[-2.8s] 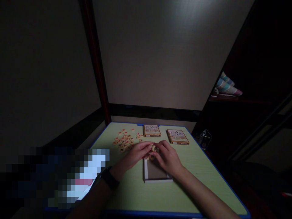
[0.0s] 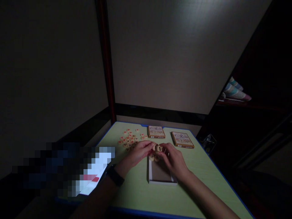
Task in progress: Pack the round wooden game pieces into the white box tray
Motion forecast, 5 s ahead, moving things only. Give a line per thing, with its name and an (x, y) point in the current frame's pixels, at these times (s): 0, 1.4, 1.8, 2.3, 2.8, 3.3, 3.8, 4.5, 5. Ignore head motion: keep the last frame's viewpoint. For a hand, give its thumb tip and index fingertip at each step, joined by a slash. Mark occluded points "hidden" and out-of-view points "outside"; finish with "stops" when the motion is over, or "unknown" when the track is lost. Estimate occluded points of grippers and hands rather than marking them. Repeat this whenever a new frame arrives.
round wooden game piece: (159, 148) (158, 152) (157, 150) (168, 141) (156, 147) (149, 143) (148, 141) hidden hidden
round wooden game piece: (154, 148) hidden hidden (152, 142) (146, 137) hidden hidden (139, 134) (146, 137)
left hand: (156, 146)/(157, 148) (157, 151)/(159, 146) (158, 148)/(159, 146) (153, 143)/(153, 140) (148, 138)/(147, 134) (143, 134)/(141, 131) (138, 132)/(137, 130) (138, 134)/(138, 131) (145, 134)/(146, 136)
right hand: (160, 152)/(158, 148) (156, 157)/(155, 147) (155, 153)/(153, 147) (164, 143)/(165, 140) (155, 151)/(156, 148) (147, 147)/(147, 143) (147, 145)/(146, 143) (147, 141)/(144, 135) (144, 139)/(143, 134)

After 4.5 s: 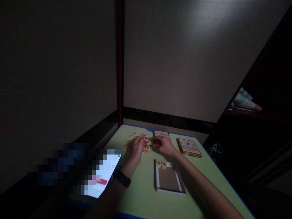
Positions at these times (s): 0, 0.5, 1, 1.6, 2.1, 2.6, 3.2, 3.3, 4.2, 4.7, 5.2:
round wooden game piece: (146, 139) (153, 142) (153, 145) hidden hidden hidden hidden hidden hidden hidden hidden
round wooden piece with red character: hidden hidden hidden hidden hidden hidden hidden (149, 147) (153, 152) (156, 155) (156, 155)
left hand: (145, 138)/(145, 135) (153, 139)/(153, 141) (145, 148)/(149, 146) (142, 148)/(144, 148) (139, 148)/(142, 149) (137, 145)/(141, 145) (137, 147)/(138, 147) (138, 150)/(139, 149) (142, 150)/(142, 148) (138, 148)/(141, 150) (139, 148)/(142, 150)
right hand: (153, 146)/(150, 140) (151, 144)/(150, 139) (156, 147)/(154, 149) (152, 151)/(152, 150) (152, 152)/(151, 149) (151, 150)/(149, 146) (152, 149)/(151, 147) (151, 149)/(149, 148) (155, 157)/(151, 158) (155, 152)/(153, 151) (155, 150)/(152, 150)

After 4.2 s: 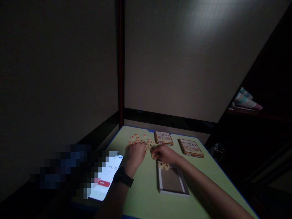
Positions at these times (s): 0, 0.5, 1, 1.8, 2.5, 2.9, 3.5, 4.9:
left hand: (144, 151)/(144, 149) (140, 149)/(143, 151) (141, 149)/(144, 151) (144, 143)/(142, 144) (139, 155)/(141, 153) (138, 153)/(141, 153) (140, 153)/(141, 152) (144, 152)/(144, 150)
right hand: (157, 158)/(153, 159) (157, 153)/(155, 152) (157, 151)/(154, 151) (163, 150)/(158, 150) (157, 152)/(154, 152) (158, 151)/(154, 152) (157, 150)/(154, 151) (153, 149)/(152, 150)

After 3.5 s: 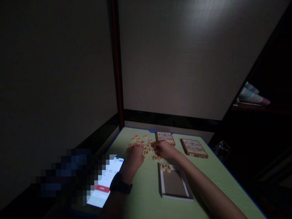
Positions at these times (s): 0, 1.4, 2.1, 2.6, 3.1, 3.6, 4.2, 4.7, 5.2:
left hand: (141, 155)/(142, 154) (145, 154)/(145, 152) (146, 154)/(145, 153) (157, 158)/(157, 157) (173, 175)/(172, 173) (133, 152)/(137, 152) (134, 150)/(136, 150) (135, 150)/(139, 149) (141, 140)/(140, 134)
right hand: (159, 152)/(156, 153) (154, 151)/(153, 152) (156, 153)/(155, 153) (160, 150)/(158, 150) (167, 148)/(165, 151) (165, 150)/(161, 153) (171, 171)/(166, 163) (171, 166)/(165, 159) (159, 142)/(154, 143)

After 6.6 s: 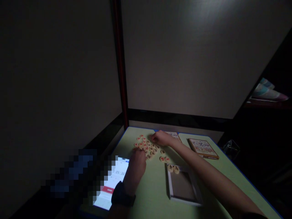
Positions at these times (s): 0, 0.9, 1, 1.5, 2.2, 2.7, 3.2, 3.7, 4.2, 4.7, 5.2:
round wooden piece with black character: hidden hidden hidden hidden hidden (163, 153) (172, 177) stops
left hand: (142, 156)/(144, 157) (171, 182)/(173, 177) (174, 191)/(175, 182) (174, 189)/(174, 182) (175, 188)/(174, 188) (165, 164)/(165, 171) (166, 165)/(167, 163) (168, 172)/(168, 169) (173, 179)/(169, 167) (171, 175)/(170, 170) (165, 167)/(168, 169)
right hand: (157, 140)/(154, 143) (149, 141)/(145, 141) (148, 142)/(145, 140) (151, 144)/(149, 145) (152, 156)/(149, 161) (165, 157)/(160, 154) (174, 182)/(168, 176) (175, 180)/(171, 176) (182, 171)/(179, 168) (178, 175)/(176, 173) (170, 177)/(168, 171)

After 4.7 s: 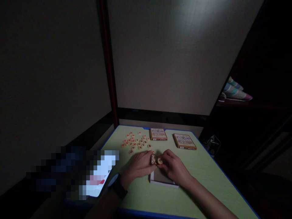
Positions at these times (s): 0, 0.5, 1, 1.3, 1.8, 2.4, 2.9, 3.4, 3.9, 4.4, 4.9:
round wooden piece with black character: (149, 145) (149, 145) (149, 145) (149, 145) (149, 145) hidden hidden (149, 145) (155, 154) (163, 166) (160, 167)
left hand: (155, 165)/(154, 161) (150, 158)/(153, 160) (155, 166)/(153, 162) (155, 165)/(152, 162) (144, 151)/(144, 148) (133, 150)/(133, 146) (135, 149)/(134, 145) (138, 148)/(138, 144) (140, 149)/(142, 149) (153, 158)/(155, 153) (154, 169)/(158, 158)
right hand: (161, 164)/(159, 162) (154, 167)/(152, 162) (160, 169)/(156, 165) (161, 170)/(157, 165) (162, 156)/(162, 153) (147, 143)/(144, 144) (151, 143)/(148, 143) (151, 147)/(149, 147) (151, 143)/(148, 142) (165, 169)/(160, 167) (164, 170)/(160, 167)

